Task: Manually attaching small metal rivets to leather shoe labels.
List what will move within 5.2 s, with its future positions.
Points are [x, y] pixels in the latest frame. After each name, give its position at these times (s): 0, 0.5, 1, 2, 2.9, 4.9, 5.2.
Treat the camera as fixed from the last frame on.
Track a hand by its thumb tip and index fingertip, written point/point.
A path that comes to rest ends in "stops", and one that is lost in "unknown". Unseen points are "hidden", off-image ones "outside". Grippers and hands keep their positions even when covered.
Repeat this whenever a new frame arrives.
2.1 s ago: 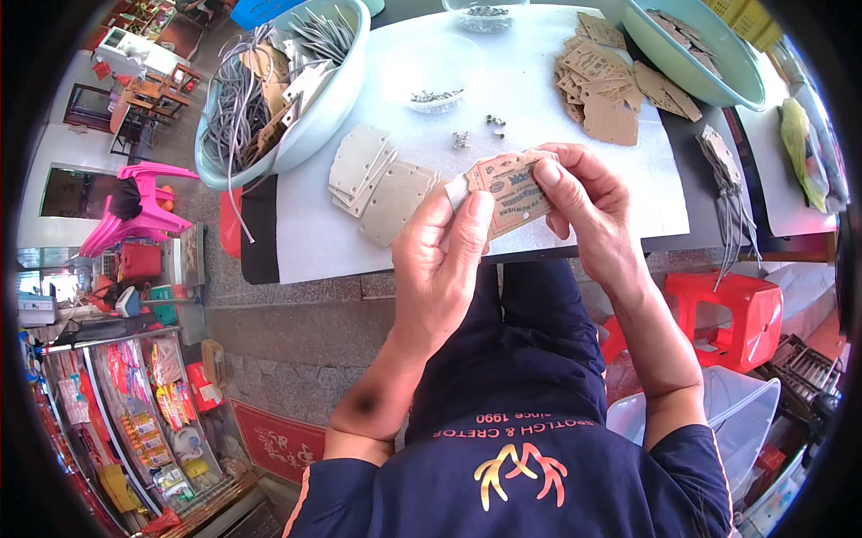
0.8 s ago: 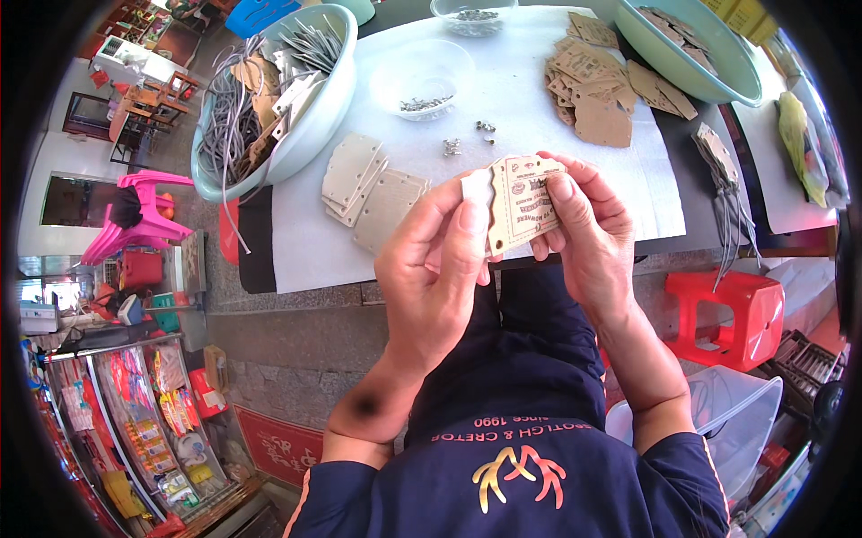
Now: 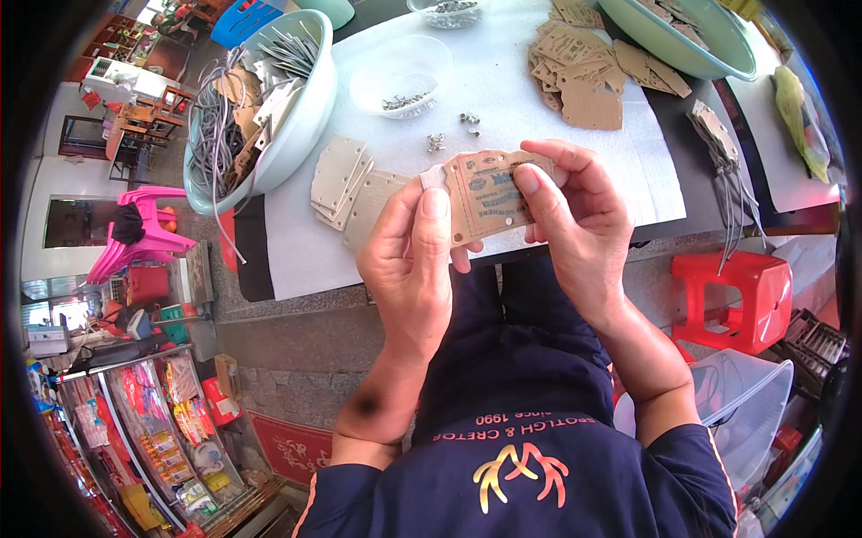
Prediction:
brown printed label with grey backing: [488, 195] [479, 196] [463, 200] [445, 245] [457, 235] [486, 223] [488, 221]
small silver rivet post: hidden hidden hidden [429, 139] [461, 175] [474, 183] [474, 181]
left hand: [428, 194]/[454, 175] [445, 200]/[445, 169] [429, 207]/[422, 174] [422, 244]/[416, 221] [432, 230]/[431, 207] [472, 211]/[465, 196] [475, 207]/[466, 186]
right hand: [523, 181]/[526, 146] [518, 177]/[505, 159] [505, 175]/[483, 176] [455, 150]/[449, 143] [468, 166]/[472, 170] [492, 188]/[482, 188] [492, 193]/[481, 189]

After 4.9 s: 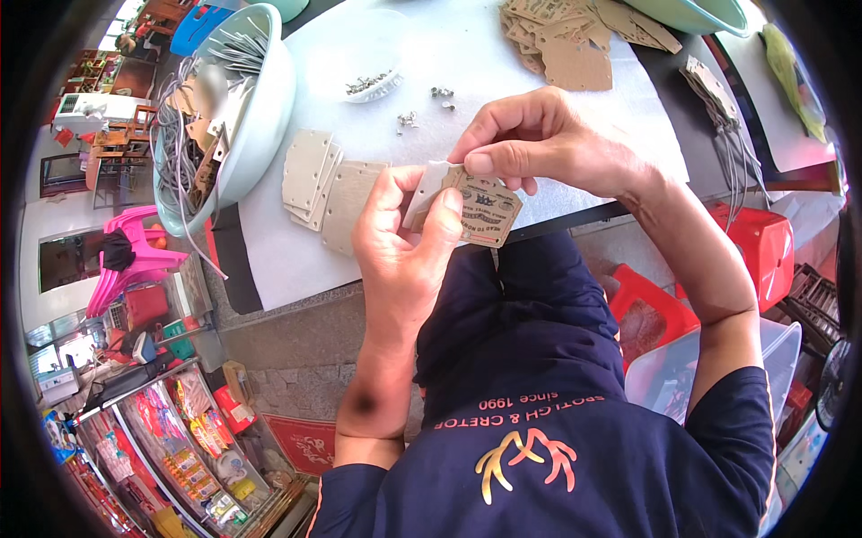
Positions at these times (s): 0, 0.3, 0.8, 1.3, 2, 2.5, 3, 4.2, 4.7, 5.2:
brown printed label with grey backing: [471, 207] [473, 204] [469, 200] [450, 187] [456, 209] [445, 226] [439, 219] [443, 210] stops
small metal rivet cap: hidden hidden hidden hidden [444, 106] [444, 106] [443, 105] [438, 175] [440, 175] [446, 178]
left hand: [453, 196]/[444, 178] [457, 190]/[444, 167] [448, 190]/[431, 174] [430, 171]/[420, 151] [432, 175]/[437, 166] [428, 201]/[425, 184] [428, 197]/[429, 182] [431, 190]/[425, 176] [437, 189]/[429, 178] [447, 195]/[434, 174]
right hand: [473, 167]/[462, 168] [474, 171]/[462, 168] [468, 171]/[452, 166] [454, 158]/[443, 151] [466, 171]/[457, 161] [472, 160]/[469, 152] [468, 109]/[471, 100] [457, 185]/[465, 170] stops

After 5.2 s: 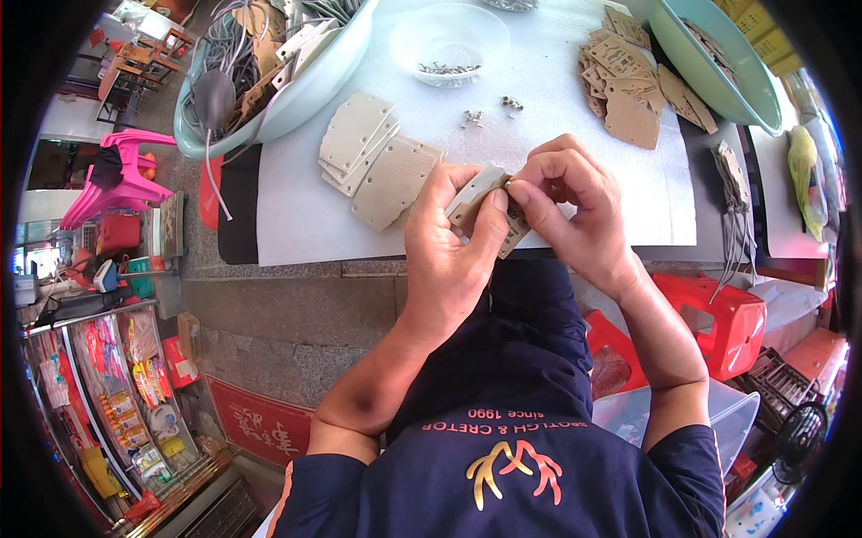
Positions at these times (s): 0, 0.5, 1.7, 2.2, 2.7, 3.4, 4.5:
brown printed label with grey backing: [494, 211] [491, 213] [497, 214] [496, 215] [498, 211] [495, 205] [456, 185]
left hand: [502, 199]/[492, 176] [498, 197]/[490, 183] [503, 204]/[495, 193] [498, 197]/[496, 183] [504, 201]/[493, 191] [496, 185]/[485, 167] [470, 179]/[471, 153]
right hand: [516, 194]/[527, 184] [513, 190]/[513, 177] [520, 197]/[516, 185] [514, 190]/[515, 183] [531, 195]/[535, 189] [520, 182]/[520, 168] [513, 189]/[497, 196]

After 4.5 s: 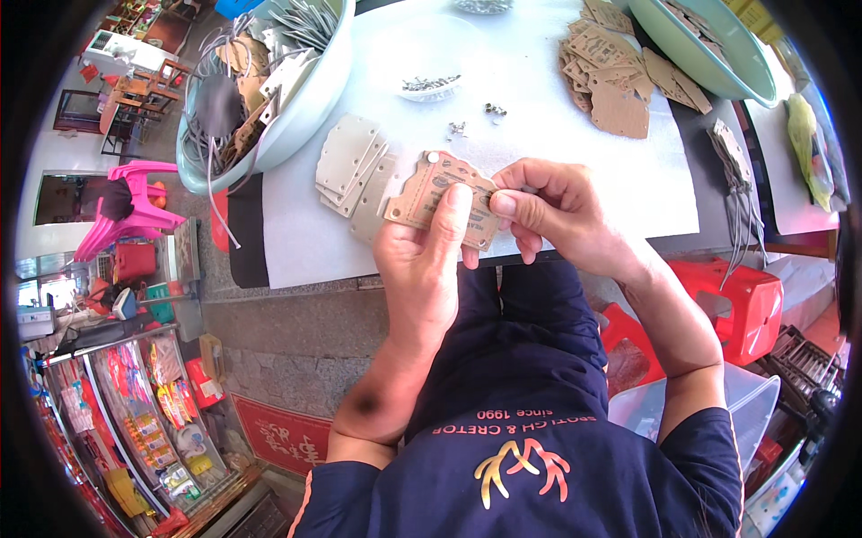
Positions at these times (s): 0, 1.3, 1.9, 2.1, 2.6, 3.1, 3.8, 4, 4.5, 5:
brown printed label with grey backing: [443, 199] [408, 229] [403, 225] [404, 225] [439, 203] [466, 194] [468, 190] [471, 181] stops
small silver rivet post: [432, 157] [384, 195] [387, 191] [386, 190] [426, 164] [465, 155] [458, 149] [459, 140] [464, 139] [466, 140]
small silver rivet post: hidden hidden hidden [451, 125] [473, 143] [500, 164] [503, 167] [507, 155] stops
left hand: [454, 192]/[455, 166] [414, 228]/[411, 197] [414, 225]/[410, 195] [414, 223]/[411, 195] [454, 202]/[448, 173] [485, 194]/[481, 161] [481, 192]/[479, 163] [482, 181]/[484, 155] stops
right hand: [498, 198]/[486, 204] [462, 211]/[464, 228] [467, 133]/[468, 130] [470, 149]/[477, 138] [517, 168]/[517, 156] [511, 167]/[503, 182] [515, 163]/[499, 185] [525, 157]/[513, 178] [521, 149]/[514, 166] [518, 156]/[511, 175]

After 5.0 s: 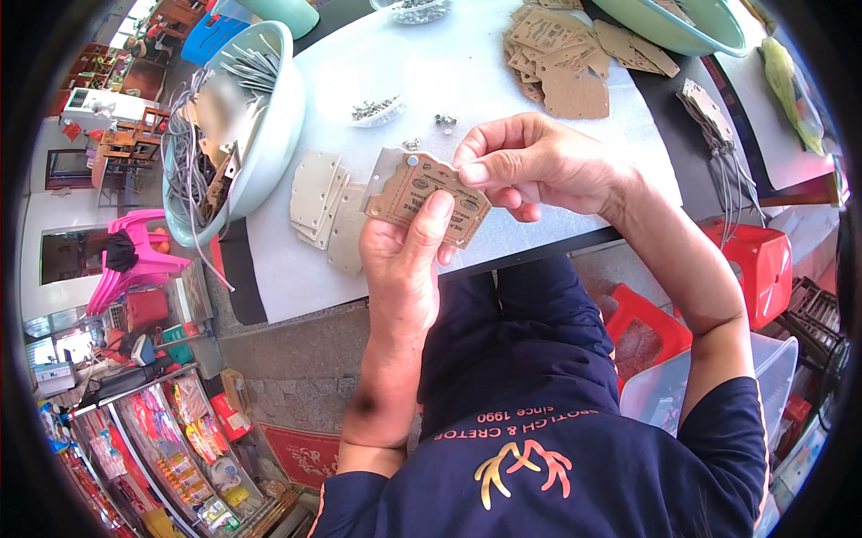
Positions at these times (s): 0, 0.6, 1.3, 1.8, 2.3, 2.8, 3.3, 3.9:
right hand: [464, 166]/[464, 185] [467, 173]/[460, 184] [470, 184]/[462, 187] [470, 184]/[463, 190] [466, 174]/[461, 189] [472, 182]/[465, 192] [477, 176]/[467, 184] [481, 186]/[464, 172]

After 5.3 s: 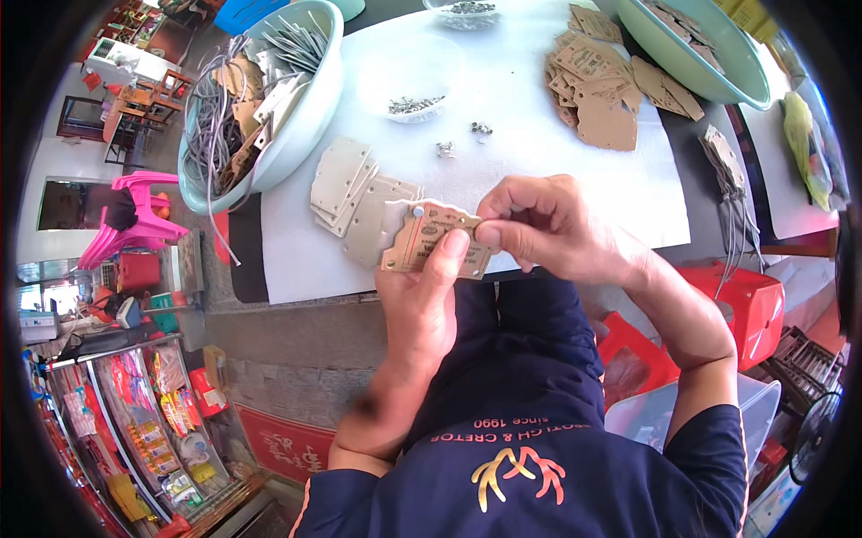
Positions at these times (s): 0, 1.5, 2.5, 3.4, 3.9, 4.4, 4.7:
brown printed label with grey backing: [435, 238] [430, 219] [443, 207] stops
small silver rivet post: [418, 211] [426, 188] [449, 178] stops
left hand: [453, 233]/[449, 209] [454, 216]/[446, 191] [469, 206]/[468, 186] [472, 210]/[473, 188] [479, 208]/[477, 190] stops
right hand: [488, 236]/[489, 231] [486, 202]/[488, 193] [493, 208]/[497, 197] [494, 209]/[502, 194] [494, 206]/[502, 192] [491, 204]/[489, 182] [495, 203]/[497, 184]

